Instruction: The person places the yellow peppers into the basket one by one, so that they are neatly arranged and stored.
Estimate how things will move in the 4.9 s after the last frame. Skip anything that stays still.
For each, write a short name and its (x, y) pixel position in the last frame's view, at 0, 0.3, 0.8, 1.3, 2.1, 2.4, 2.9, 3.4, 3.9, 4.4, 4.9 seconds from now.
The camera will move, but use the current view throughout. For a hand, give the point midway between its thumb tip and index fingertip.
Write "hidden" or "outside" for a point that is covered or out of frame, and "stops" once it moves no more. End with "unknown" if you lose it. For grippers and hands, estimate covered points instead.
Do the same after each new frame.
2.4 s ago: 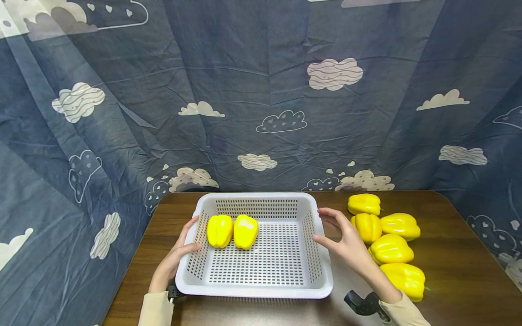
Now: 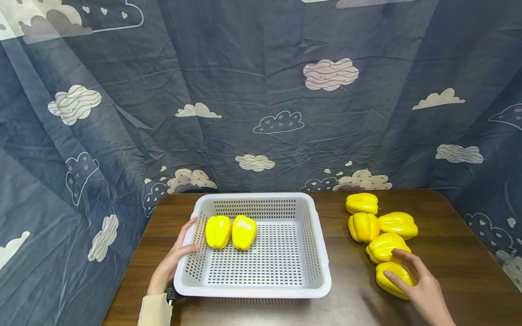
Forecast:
yellow bell pepper: (395, 280) (395, 280) (398, 280) (393, 279) (385, 281) (385, 281) (378, 280) (374, 276) (368, 263) (360, 254) (353, 244)
right hand: (394, 258) (398, 259) (420, 269) (407, 269) (398, 273) (399, 275) (381, 275) (376, 272) (372, 260) (365, 251) (358, 241)

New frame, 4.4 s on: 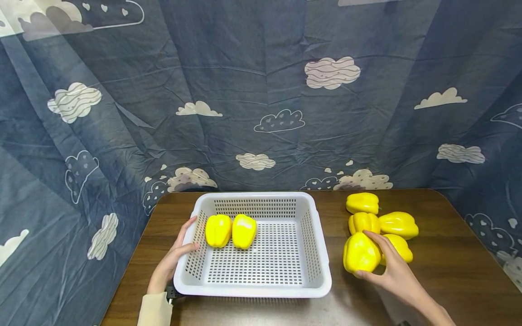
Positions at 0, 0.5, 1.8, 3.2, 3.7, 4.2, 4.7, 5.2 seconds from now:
yellow bell pepper: (361, 254) (354, 244) (317, 227) (277, 221) (270, 219) (267, 221) (267, 225) (266, 226)
right hand: (365, 251) (359, 241) (322, 224) (283, 218) (275, 215) (272, 217) (271, 220) (270, 222)

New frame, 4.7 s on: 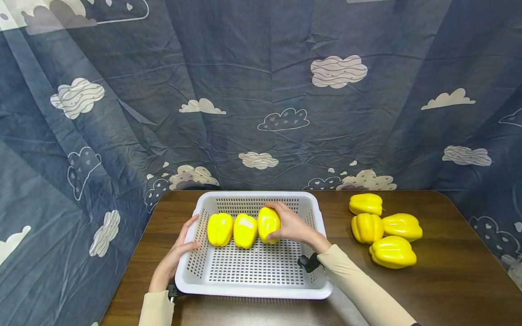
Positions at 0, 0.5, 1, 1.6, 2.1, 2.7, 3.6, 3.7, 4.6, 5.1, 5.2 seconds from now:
right hand: (274, 220) (272, 221) (276, 221) (277, 217) (278, 214) (285, 212) (303, 209) (305, 209) (332, 215) (346, 222) (349, 223)

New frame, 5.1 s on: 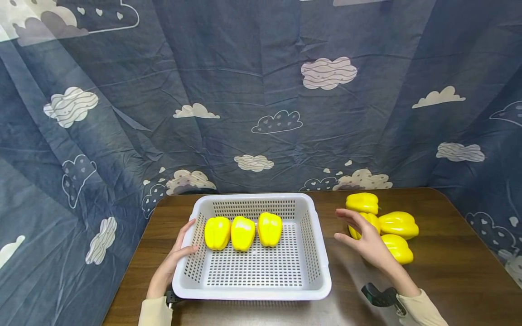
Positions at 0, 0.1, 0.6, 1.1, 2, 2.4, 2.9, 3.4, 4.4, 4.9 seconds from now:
yellow bell pepper: (396, 249) (396, 249) (396, 249) (396, 249) (387, 250) (385, 251) (385, 251) (382, 255) (375, 245) (354, 234)
right hand: (341, 221) (344, 223) (359, 230) (374, 236) (393, 244) (388, 243) (394, 245) (387, 249) (381, 238) (360, 228)

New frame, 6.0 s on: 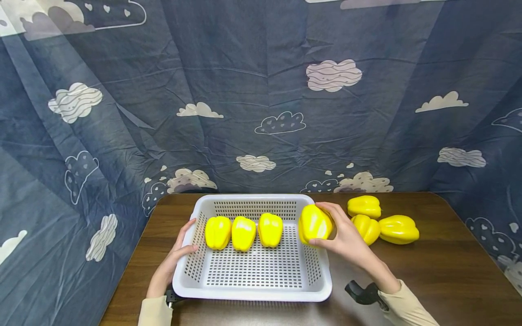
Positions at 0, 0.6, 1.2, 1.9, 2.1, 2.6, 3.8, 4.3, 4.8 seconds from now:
yellow bell pepper: (315, 225) (290, 228) (261, 235) (232, 245) (226, 248) (212, 258) (208, 265) (210, 268) (213, 268)
right hand: (319, 222) (294, 225) (265, 232) (236, 242) (230, 244) (217, 253) (212, 261) (214, 259) (223, 250)

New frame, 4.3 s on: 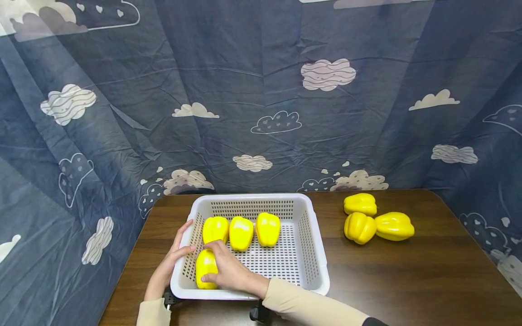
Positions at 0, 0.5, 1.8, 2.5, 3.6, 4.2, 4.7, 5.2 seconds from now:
right hand: (212, 260) (221, 250) (253, 234) (277, 226) (308, 220) (323, 219) (341, 220) (356, 221)

